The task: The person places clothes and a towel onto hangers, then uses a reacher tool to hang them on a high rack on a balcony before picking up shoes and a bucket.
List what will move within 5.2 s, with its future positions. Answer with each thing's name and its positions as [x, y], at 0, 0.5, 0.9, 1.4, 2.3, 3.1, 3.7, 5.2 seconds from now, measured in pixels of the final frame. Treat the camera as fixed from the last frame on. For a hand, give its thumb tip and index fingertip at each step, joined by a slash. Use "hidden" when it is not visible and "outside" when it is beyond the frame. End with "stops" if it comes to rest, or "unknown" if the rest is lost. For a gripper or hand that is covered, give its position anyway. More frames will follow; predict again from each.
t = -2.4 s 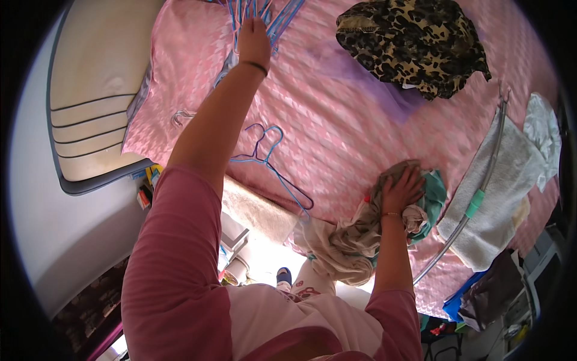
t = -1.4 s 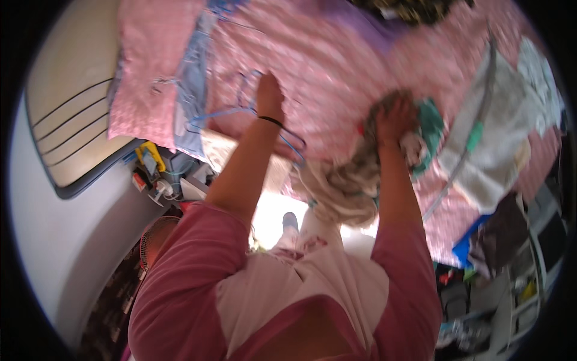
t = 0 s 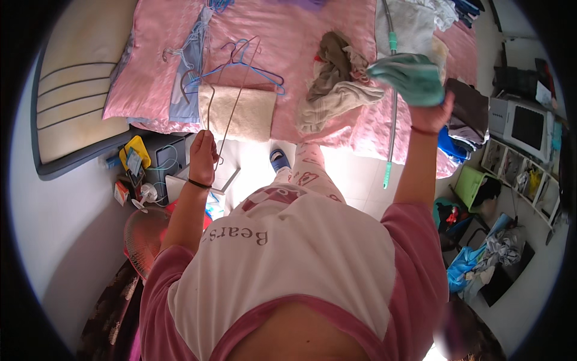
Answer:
pink hanger: [225, 97] [215, 103] [235, 132] [183, 105] [195, 83] [162, 95] [160, 112] [170, 91]
green towel: [410, 78] [379, 83] [280, 122] [285, 110] [186, 190] [131, 185] [147, 127] [140, 168]
left hand: [209, 131]/[209, 143] [196, 147]/[194, 162] [189, 166]/[194, 173] [143, 134]/[150, 131] [139, 106]/[148, 98] [103, 119]/[109, 114] [118, 51]/[120, 51] [150, 21]/[154, 29]
right hand: [449, 96]/[432, 72] [387, 111]/[372, 68] [257, 119]/[255, 123] [277, 122]/[278, 102] [195, 150]/[184, 135] [201, 82]/[205, 76] [214, 121]/[216, 108] [138, 132]/[137, 125]

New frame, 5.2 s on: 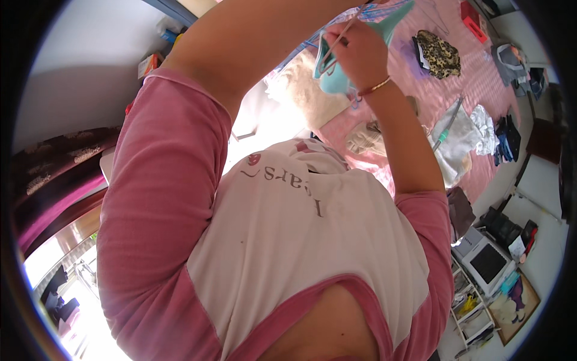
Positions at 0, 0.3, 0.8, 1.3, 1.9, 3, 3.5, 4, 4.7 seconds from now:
pink hanger: [341, 38] [305, 155] [313, 177] [250, 4] outside hidden hidden [341, 64] [341, 64]
green towel: [347, 59] [376, 38] [363, 41] [353, 28] [329, 56] [315, 97] [311, 95] stops
blue hanger: hidden hidden hidden hidden hidden hidden hidden [386, 2] [334, 61]
left hand: outside/[375, 0] outside outside outside [332, 4]/[336, 14] [336, 63]/[333, 63] [364, 13]/[360, 11] [379, 3]/[374, 2] [299, 63]/[294, 71]
right hand: [329, 36]/[331, 32] [320, 78]/[310, 69] [407, 15]/[410, 11] outside [369, 78]/[370, 66] [389, 86]/[398, 80] [384, 86]/[395, 82] [383, 87]/[393, 82] [412, 139]/[411, 145]

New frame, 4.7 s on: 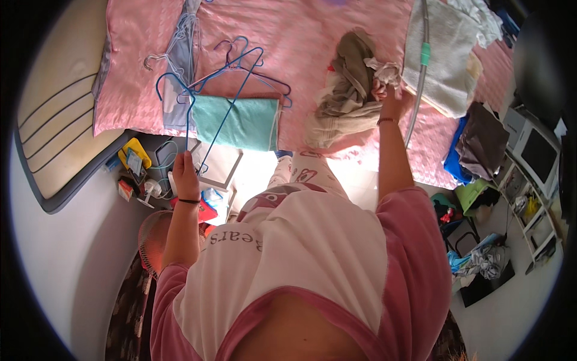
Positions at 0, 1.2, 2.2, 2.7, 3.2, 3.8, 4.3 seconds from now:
blue hanger: [215, 99] [170, 146] [141, 190] [96, 232] [84, 288] outside outside
beige towel: [341, 125] [355, 254] [307, 327] [210, 264] [248, 286] [316, 358] [116, 328]
left hand: [186, 151]/[189, 163] [159, 204]/[168, 212] [154, 230]/[161, 232] [179, 242]/[158, 243] [116, 287]/[103, 281] [112, 311]/[125, 304] [173, 343]/[177, 322]
right hand: [385, 84]/[389, 90] [420, 209]/[408, 185] [442, 268]/[416, 254] [250, 309]/[188, 277] [353, 236]/[323, 244] [311, 331]/[313, 323] [138, 312]/[82, 291]

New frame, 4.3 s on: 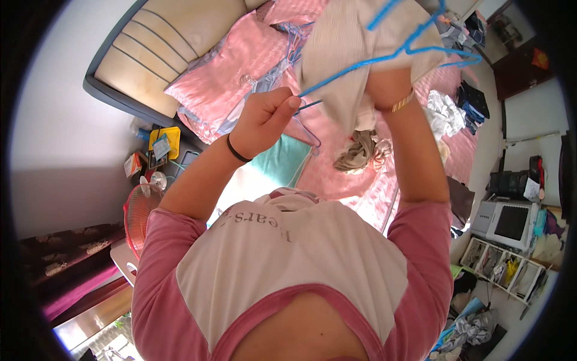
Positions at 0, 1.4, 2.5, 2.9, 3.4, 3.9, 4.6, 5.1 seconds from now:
blue hanger: [392, 59] [317, 43] [275, 46] [240, 43] [276, 114] [259, 136] [278, 138] [288, 117]
beige towel: [352, 50] [337, 80] [309, 108] [303, 89] [252, 140] [240, 165] [267, 167] [272, 145]
left hand: [298, 99]/[285, 115] [263, 77]/[257, 99] [245, 64]/[247, 71] [224, 53]/[227, 65] [203, 136]/[201, 142] [214, 157]/[216, 146] [235, 181]/[235, 179] [235, 161]/[233, 161]
right hand: [327, 65]/[328, 43] [321, 85]/[326, 82] [362, 71]/[374, 68] [400, 40]/[405, 40] [326, 125]/[320, 113] [272, 136]/[267, 131] [292, 138]/[289, 135] [294, 114]/[295, 116]

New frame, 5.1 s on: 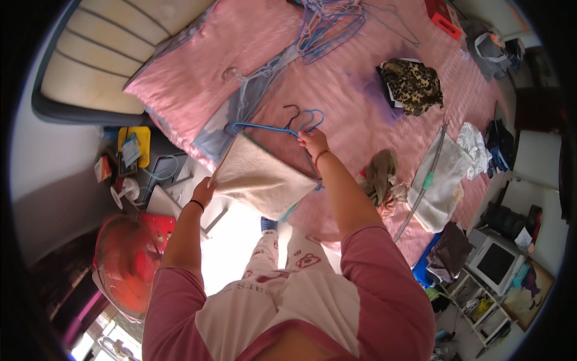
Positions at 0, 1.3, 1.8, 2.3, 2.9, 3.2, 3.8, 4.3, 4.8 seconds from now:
purple hanger: hidden [329, 42] [310, 70] [320, 120] [406, 215] [360, 220] [332, 239] [302, 277] [492, 322]
brown underwear: [380, 176] [380, 176] [380, 176] [380, 176] [380, 176] [372, 185] [348, 228] [297, 231] [451, 263]
left hand: [215, 184]/[213, 180] [301, 58]/[303, 60] [237, 99]/[243, 100] [251, 114]/[255, 118] [287, 203]/[288, 195] [285, 224]/[289, 217] [304, 252]/[322, 221] [271, 201]/[273, 193] [437, 216]/[442, 209]
right hand: [297, 132]/[299, 133] [348, 139]/[360, 130] [352, 153]/[357, 144] [353, 173]/[354, 165] [391, 220]/[388, 222] [351, 202]/[357, 203] [325, 268]/[338, 270] [320, 296]/[326, 296] [486, 301]/[491, 308]

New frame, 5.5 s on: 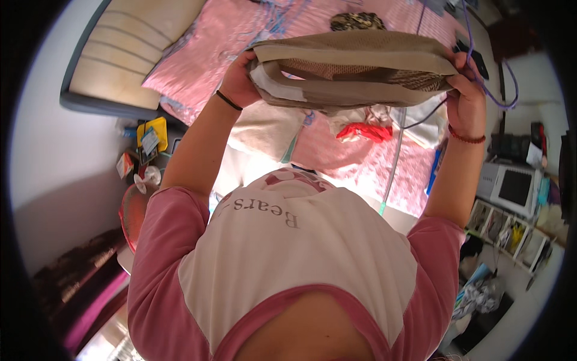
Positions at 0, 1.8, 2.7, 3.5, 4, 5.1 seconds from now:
purple hanger: [469, 68] [352, 69] [361, 48] [293, 28] [301, 34] [275, 55]
brown underwear: [352, 69] [301, 79] [280, 72] [273, 56] [259, 88] [267, 96]
left hand: [254, 52]/[277, 47] [300, 54]/[294, 52] [271, 36]/[264, 30] [170, 41]/[175, 41] [199, 56]/[203, 57] [186, 86]/[192, 75]
right hand: [454, 76]/[454, 61] [363, 65]/[371, 70] [305, 84]/[309, 79] [369, 34]/[357, 31] [322, 111]/[324, 113] [359, 59]/[347, 49]

